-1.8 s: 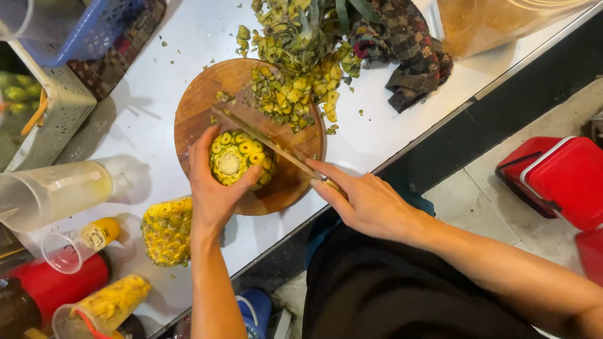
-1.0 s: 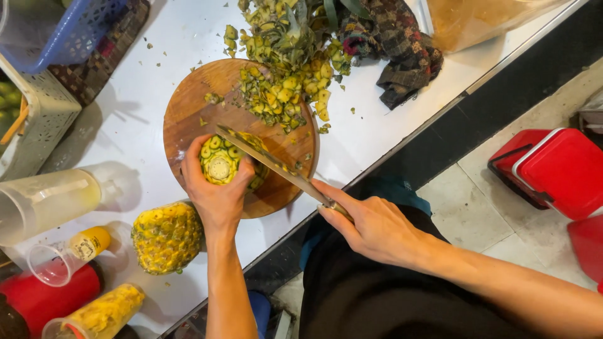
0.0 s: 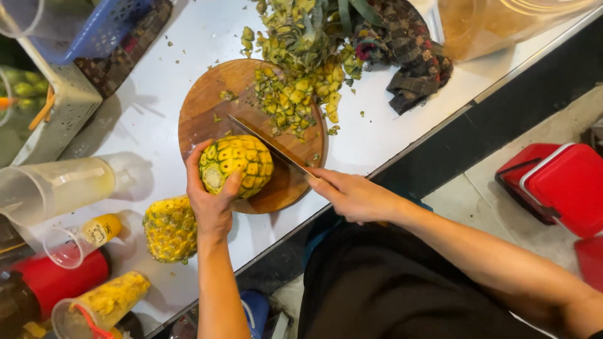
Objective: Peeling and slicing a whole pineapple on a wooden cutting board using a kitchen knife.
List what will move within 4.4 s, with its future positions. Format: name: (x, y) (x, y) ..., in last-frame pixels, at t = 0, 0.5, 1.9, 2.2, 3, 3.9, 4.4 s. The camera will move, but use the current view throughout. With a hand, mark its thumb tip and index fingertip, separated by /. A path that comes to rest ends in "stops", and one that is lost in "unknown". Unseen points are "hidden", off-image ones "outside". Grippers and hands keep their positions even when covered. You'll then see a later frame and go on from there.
kitchen knife with wooden handle: (287, 158) (289, 148) (355, 84) (290, 146) (327, 88) (426, 114) (447, 80)
peeled pineapple with green eyes: (236, 167) (225, 152) (149, 205) (198, 181) (225, 178) stops
pile of pineapple peel scraps: (297, 77) (292, 71) (301, 43) (307, 43) (307, 43) (300, 28) (303, 23)
left hand: (245, 173)/(209, 142) (244, 144)/(191, 142) (145, 205)/(113, 186) (223, 180)/(168, 153) (288, 146)/(260, 105) (330, 104)/(352, 50) (371, 98)/(382, 56)
right hand: (313, 181)/(310, 177) (323, 178)/(317, 169) (383, 106)/(369, 103) (319, 151)/(311, 152) (352, 122)/(345, 97) (473, 162)/(512, 72) (488, 117)/(462, 75)

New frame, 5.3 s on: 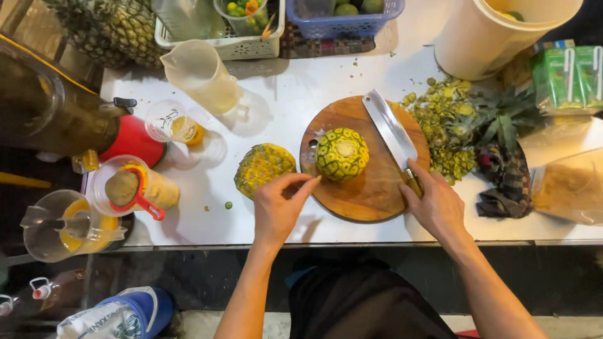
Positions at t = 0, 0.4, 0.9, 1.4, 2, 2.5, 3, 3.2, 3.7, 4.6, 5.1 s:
kitchen knife with wooden handle: (398, 143) (386, 129) (399, 162) stops
cream plastic bucket: (495, 33) (495, 33) (495, 33) (481, 23) (303, 67) (302, 45) (345, 29) (351, 37) (385, 63) (463, 32) (469, 30)
large notched pineapple chunk: hidden hidden hidden hidden hidden hidden (331, 102) (331, 102) (331, 102) (377, 79) (370, 76)
pineapple wedge: hidden hidden hidden (479, 45) hidden hidden (286, 102) (288, 109) (287, 110) (301, 107) (301, 107)
left hand: (318, 183)/(313, 181) (301, 202)/(301, 183) (302, 180)/(304, 173) (297, 142)/(295, 132) (290, 94)/(293, 86) (288, 115)/(292, 107) (297, 138)/(288, 100) (295, 138)/(285, 102) (302, 142)/(280, 93) (350, 100)/(394, 60) (365, 70)/(377, 70)
right hand: (403, 188)/(409, 165) (368, 171)/(373, 143) (523, 63)/(529, 66) (533, 32)/(535, 12) (301, 51)/(301, 40) (277, 65)/(284, 61) (301, 42)/(310, 43) (330, 49)/(333, 42) (431, 40)/(413, 10) (543, 25)/(553, 35) (438, 145)/(446, 126)

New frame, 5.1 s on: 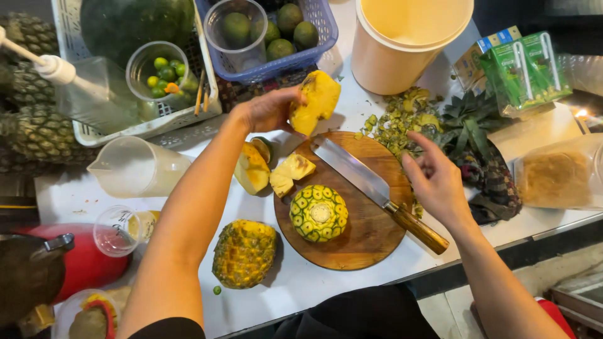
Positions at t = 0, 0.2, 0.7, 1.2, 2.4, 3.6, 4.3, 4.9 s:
kitchen knife with wooden handle: (375, 191) (370, 185) (383, 215) (375, 213) (369, 206) (388, 196) (385, 227) (390, 215)
large notched pineapple chunk: (315, 101) (310, 114) (329, 140) (352, 168) (348, 168) (353, 171) (324, 146) (258, 124)
left hand: (307, 98)/(320, 91) (284, 108)/(314, 111) (332, 164)/(329, 128) (339, 191)/(339, 168) (345, 192)/(339, 156) (337, 193)/(350, 154) (315, 173)/(321, 131) (257, 132)/(251, 115)
right hand: (405, 160)/(408, 136) (389, 207)/(389, 184) (390, 252)/(394, 223) (376, 253)/(382, 227) (374, 245)/(372, 223) (395, 233)/(375, 229) (398, 263)/(388, 252) (396, 256)/(395, 240)

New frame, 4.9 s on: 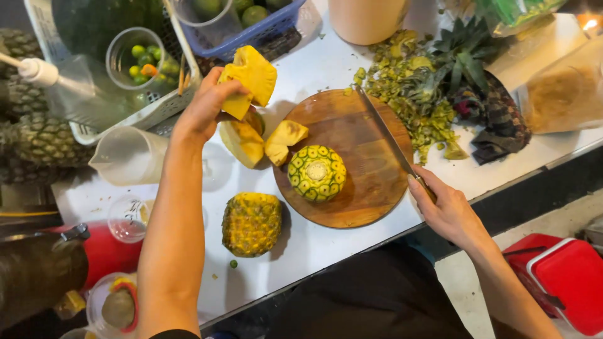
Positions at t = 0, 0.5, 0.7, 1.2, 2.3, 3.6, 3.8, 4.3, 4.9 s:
kitchen knife with wooden handle: (396, 146) (360, 149) (361, 147) (351, 151) (361, 161) (374, 154) (367, 143) (372, 157) (362, 182)
peeled pineapple with green eyes: (317, 173) (317, 173) (317, 173) (317, 173) (317, 173) (317, 173) (317, 173) (317, 173) (333, 170)
large notched pineapple chunk: (248, 80) (214, 172) (219, 172) (206, 190) stops
small pineapple chunk: (285, 140) (285, 140) (285, 140) (280, 146) (330, 125) (239, 100) (208, 129) (209, 175) (209, 175)
left hand: (249, 89)/(242, 75) (209, 175)/(203, 167) (216, 172)/(208, 169) (285, 163)/(266, 143) (338, 143)/(315, 127) (248, 120)/(221, 97) (222, 145)/(195, 125) (271, 186)/(238, 162) (331, 170)/(315, 147)
right hand: (408, 186)/(407, 173) (380, 182)/(377, 166) (378, 180)/(376, 160) (378, 181)/(370, 167) (386, 200)/(381, 184) (393, 199)/(396, 172) (389, 191)/(386, 162) (392, 204)/(387, 169) (388, 243)/(382, 220)

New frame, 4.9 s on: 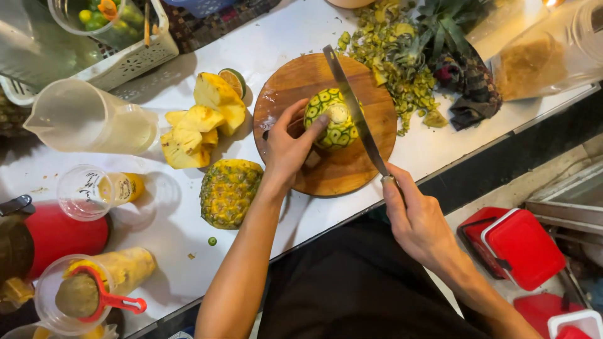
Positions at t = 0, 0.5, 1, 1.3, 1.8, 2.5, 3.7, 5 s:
kitchen knife with wooden handle: (363, 130) (354, 135) (358, 148) (353, 145) (338, 141) (388, 111) (372, 111) (376, 105)
peeled pineapple with green eyes: (334, 119) (331, 114) (330, 112) (331, 113) (323, 128) outside outside outside
pineapple half with green eyes: hidden hidden hidden hidden (350, 119) (350, 119) (346, 116) outside
left hand: (331, 120)/(310, 100) (331, 115)/(308, 99) (324, 111)/(308, 95) (323, 115)/(309, 99) (310, 126)/(297, 112) (316, 9)/outside (365, 129)/(330, 99) outside
right hand: (389, 187)/(380, 168) (375, 189)/(369, 168) (382, 207)/(379, 185) (378, 203)/(374, 180) (353, 179)/(349, 165) (408, 160)/(401, 148) (399, 147)/(389, 137) (404, 143)/(393, 138)

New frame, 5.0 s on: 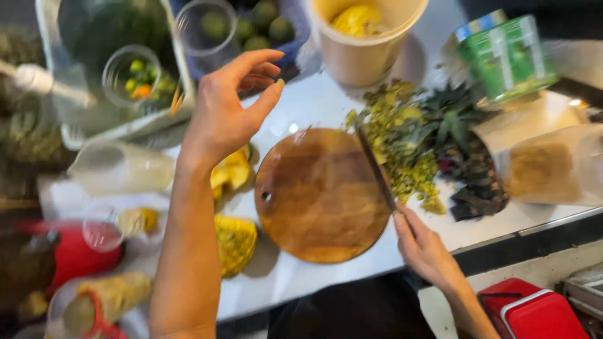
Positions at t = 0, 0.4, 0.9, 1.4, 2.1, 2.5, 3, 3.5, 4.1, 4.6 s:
kitchen knife with wooden handle: (379, 176) (347, 198) (340, 210) (345, 209) (334, 198) (326, 202) (325, 202) (324, 209) (318, 173) (322, 182)
roughly peeled yellow pineapple: (234, 245) (229, 244) (229, 233) (278, 205) (301, 174) (301, 170) (297, 169) (294, 169) stops
left hand: (277, 90)/(279, 58) (252, 261)/(194, 232) (254, 251)/(196, 236) (296, 239)/(269, 179) (319, 184)/(293, 144) (317, 174)/(293, 142) (313, 178)/(290, 140) (305, 173)/(288, 142) stops
right hand: (400, 222)/(394, 211) (370, 244)/(365, 229) (361, 260)/(358, 240) (363, 258)/(362, 239) (345, 251)/(353, 222) (334, 261)/(342, 232) (336, 261)/(344, 230) (339, 273)/(343, 245) (330, 220)/(327, 196) (333, 225)/(327, 206)

